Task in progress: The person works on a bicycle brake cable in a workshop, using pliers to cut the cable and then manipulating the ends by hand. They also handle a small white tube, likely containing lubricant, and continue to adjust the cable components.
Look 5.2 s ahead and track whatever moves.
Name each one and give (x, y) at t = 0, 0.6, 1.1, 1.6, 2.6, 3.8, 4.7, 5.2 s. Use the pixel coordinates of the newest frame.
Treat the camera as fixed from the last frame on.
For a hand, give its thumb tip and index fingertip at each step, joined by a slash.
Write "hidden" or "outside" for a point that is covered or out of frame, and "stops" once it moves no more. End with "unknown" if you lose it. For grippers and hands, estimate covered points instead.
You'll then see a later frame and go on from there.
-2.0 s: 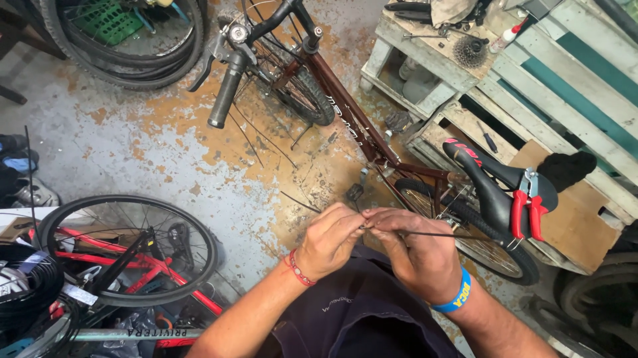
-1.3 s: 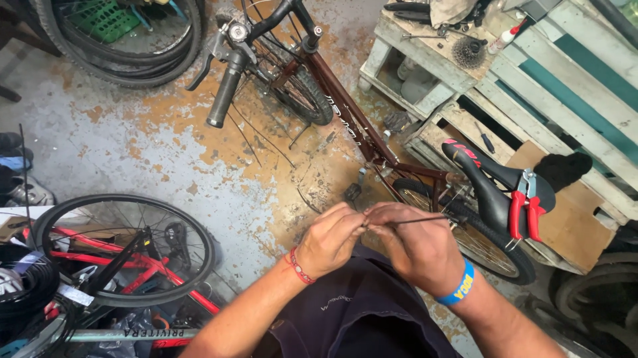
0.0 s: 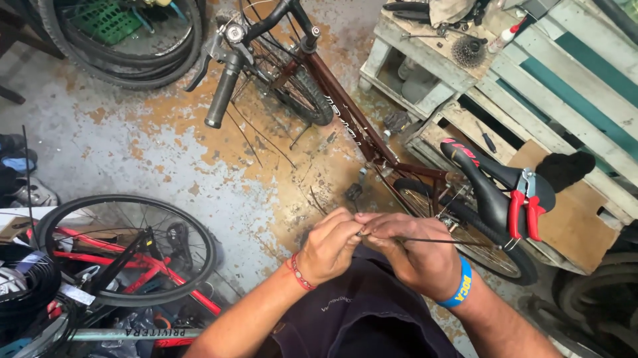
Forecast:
black cable housing: (324, 212) (317, 211) (312, 213) (310, 218) (301, 214) (331, 194) (320, 206) (311, 211)
thin dark metal spoke: (429, 240) (434, 263) (431, 262) (425, 299) (379, 230) (430, 235) (431, 242) (388, 228)
left hand: (359, 238)/(365, 229) (362, 234)/(366, 224) (359, 235)/(363, 223) (357, 235)/(362, 225) (360, 234)/(360, 225) (362, 226)/(365, 220) (367, 225)/(369, 217) (366, 219)/(369, 209)
right hand: (368, 240)/(377, 235) (370, 240)/(378, 240) (371, 238)/(377, 239) (364, 241)/(370, 244) (375, 229)/(373, 226) (382, 229)/(384, 228) (379, 230)/(383, 230) (377, 224)/(373, 222)

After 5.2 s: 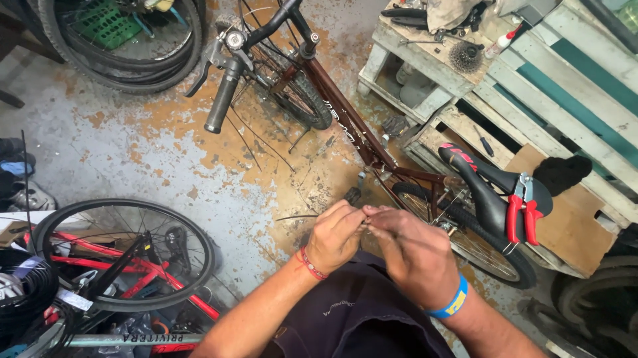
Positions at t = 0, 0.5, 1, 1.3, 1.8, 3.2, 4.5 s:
black cable housing: (312, 216) (358, 234) (342, 187) (342, 190) (332, 198) (325, 228) (416, 242)
thin dark metal spoke: (389, 233) (439, 222) (444, 212) (446, 213) (417, 234) hidden (506, 194)
left hand: (366, 223)/(369, 214) (351, 212)/(361, 219) (364, 227)/(372, 216) (363, 228)/(371, 217) (366, 231)/(371, 219) (385, 224)/(393, 220) (446, 214)/(450, 212)
right hand: (378, 229)/(374, 226) (443, 219)/(450, 222) (397, 222)/(398, 223) (392, 225)/(393, 225) (381, 232)/(384, 232) (468, 192)/(471, 191) (512, 213)/(516, 212)

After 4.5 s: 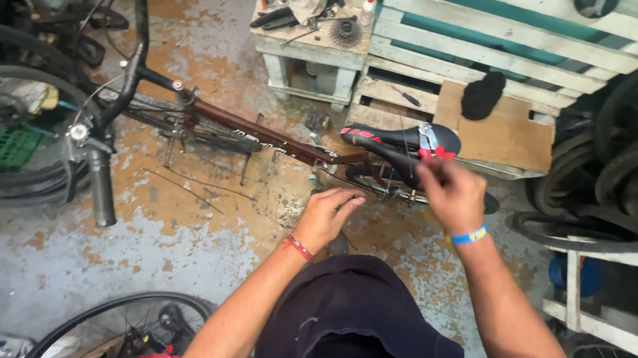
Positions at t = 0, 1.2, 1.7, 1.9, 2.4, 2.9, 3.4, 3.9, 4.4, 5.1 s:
black cable housing: (346, 237) (474, 348) outside outside outside outside outside outside outside outside
left hand: (360, 199)/(365, 195) outside outside outside outside outside outside outside outside outside
right hand: (420, 169)/(423, 167) outside/(446, 355) outside outside outside outside outside outside outside outside

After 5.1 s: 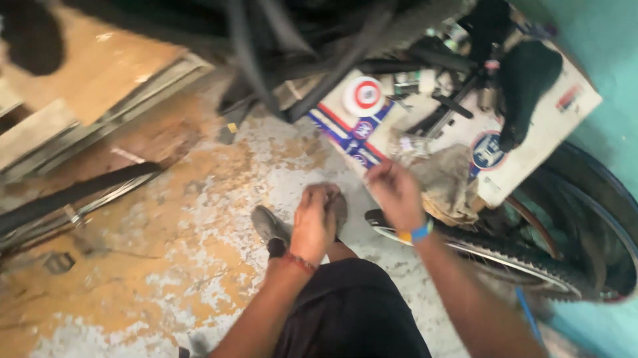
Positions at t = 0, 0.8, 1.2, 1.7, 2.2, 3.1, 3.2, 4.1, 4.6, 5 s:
black cable housing: (327, 204) outside outside outside outside outside outside outside outside outside
left hand: (333, 206)/(335, 192) outside outside outside outside outside outside outside outside outside
right hand: (371, 177)/(370, 174) outside outside outside outside outside outside outside outside outside

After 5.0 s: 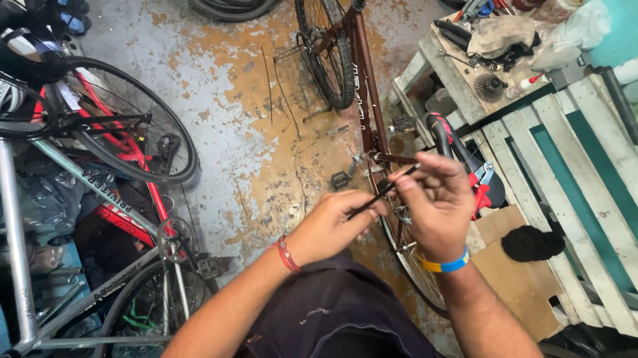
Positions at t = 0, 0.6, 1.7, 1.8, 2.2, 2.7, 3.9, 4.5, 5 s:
black cable housing: (359, 209) (404, 193) (361, 169) (351, 178) (354, 187) (357, 186) (350, 172) (342, 165) (340, 157)
small silver ferrule: (416, 166) (538, 120) (416, 60) hidden hidden hidden hidden hidden hidden
small silver ferrule: hidden hidden hidden hidden (333, 241) (343, 250) (352, 278) (337, 272) (333, 265)
left hand: (373, 212)/(383, 215) (301, 226)/(311, 221) (314, 239)/(327, 231) (316, 242)/(336, 242) (331, 246)/(344, 233) (347, 255)/(350, 239) (349, 288)/(348, 281) (342, 280)/(333, 274) (340, 271)/(330, 268)
right hand: (401, 179)/(419, 156) (511, 130)/(547, 110) (352, 158)/(356, 144) (346, 154)/(347, 142) (347, 143)/(348, 127) (340, 136)/(343, 119) (345, 109)/(344, 97) (339, 102)/(345, 92) (338, 104)/(346, 95)

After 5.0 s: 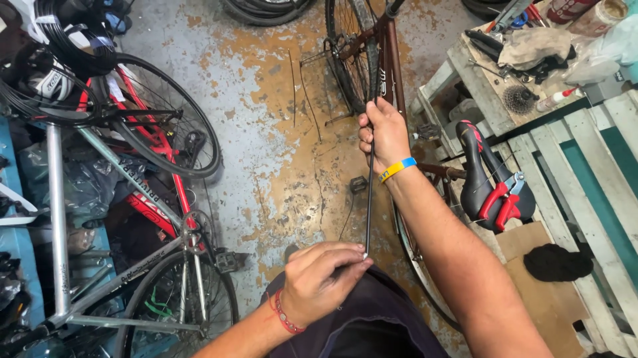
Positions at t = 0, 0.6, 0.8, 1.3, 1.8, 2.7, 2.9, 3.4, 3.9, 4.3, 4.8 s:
black cable housing: (372, 154) (373, 151) (372, 150) (370, 146) (369, 143) (372, 134) (372, 135) (375, 142) (392, 165) (428, 177) (509, 233)
small silver ferrule: hidden hidden hidden hidden hidden (410, 17) (408, 18) (402, 22) (440, 19) (510, 53) hidden
small silver ferrule: (365, 256) (360, 254) (359, 253) (353, 251) (345, 247) (339, 244) (340, 243) (351, 255) (348, 305) hidden hidden
left hand: (371, 262)/(362, 258) (362, 260)/(355, 256) (360, 259)/(355, 256) (355, 254)/(350, 251) (347, 252)/(345, 243) (337, 246)/(341, 239) (339, 245)/(342, 237) (358, 263)/(355, 242) (369, 135)/(371, 127) (496, 94)/(495, 60) (633, 122)/outside
right hand: (370, 104)/(377, 96) (373, 103)/(374, 96) (373, 103)/(376, 96) (370, 105)/(372, 99) (371, 104)/(380, 94) (374, 99)/(381, 87) (373, 100)/(385, 86) (376, 106)/(386, 94) (394, 155)/(398, 138) (401, 213)/(415, 192) (462, 267)/(462, 241)

